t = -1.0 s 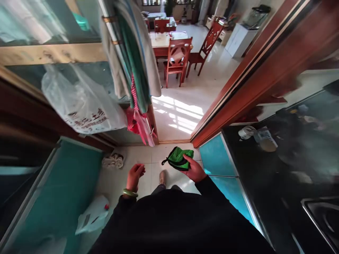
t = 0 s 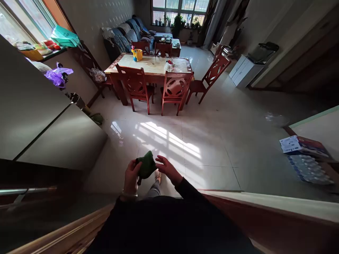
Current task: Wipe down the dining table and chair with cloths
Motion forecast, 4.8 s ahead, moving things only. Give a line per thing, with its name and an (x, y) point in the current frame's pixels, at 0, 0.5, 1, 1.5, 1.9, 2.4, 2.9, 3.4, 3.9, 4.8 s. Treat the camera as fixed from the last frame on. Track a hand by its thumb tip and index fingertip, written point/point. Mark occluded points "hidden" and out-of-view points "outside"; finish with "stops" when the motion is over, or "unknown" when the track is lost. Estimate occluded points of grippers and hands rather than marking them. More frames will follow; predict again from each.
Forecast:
green cleaning cloth: (147, 165) (173, 110) (183, 86) (185, 74) (172, 77) (169, 73) (188, 77) (185, 76) (170, 74) (172, 67)
left hand: (143, 161)/(140, 162) (177, 119)/(180, 114) (169, 84)/(169, 90) (168, 68)/(168, 72) (168, 69)/(168, 71) (167, 68)/(167, 69) (168, 68)/(167, 70) (168, 68)/(167, 71) (169, 71)/(168, 73) (172, 67)/(174, 67)
right hand: (153, 164)/(155, 157) (178, 106)/(174, 110) (188, 83)/(184, 83) (184, 75)/(184, 74) (174, 78)/(171, 79) (167, 73)/(165, 73) (189, 76)/(189, 76) (184, 76)/(183, 77) (171, 74)/(169, 74) (172, 65)/(173, 68)

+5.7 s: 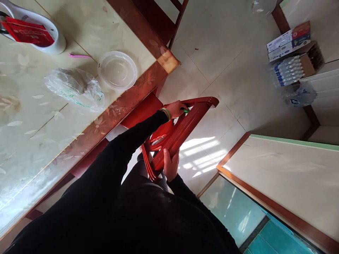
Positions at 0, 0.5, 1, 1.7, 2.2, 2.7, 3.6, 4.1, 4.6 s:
green cleaning cloth: (184, 110) (175, 113) (173, 122) (161, 136) (155, 141) (158, 143) (153, 148) (164, 152) (183, 161)
left hand: (182, 110)/(188, 111) (171, 114)/(176, 114) (171, 124)/(174, 126) (158, 143)/(162, 143) (152, 144)/(156, 144) (157, 145)/(161, 144) (161, 144)/(158, 139) unknown
right hand: (166, 148)/(171, 140) (166, 148)/(171, 140) (166, 147)/(170, 140) (168, 147)/(171, 140) (168, 147)/(172, 140) (175, 148)/(174, 138) (170, 147)/(175, 138) (170, 149)/(175, 137) unknown

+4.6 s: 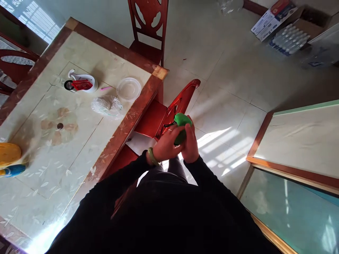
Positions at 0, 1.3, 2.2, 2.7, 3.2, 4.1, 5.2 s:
green cleaning cloth: (182, 125) hidden (173, 115) (175, 107) (184, 104) (170, 128) (192, 91)
left hand: (182, 141)/(184, 130) (172, 136)/(165, 123) (196, 95)/(190, 87) (190, 98)/(187, 87) (191, 97)/(186, 86) (192, 95)/(187, 83) (193, 90)/(188, 87)

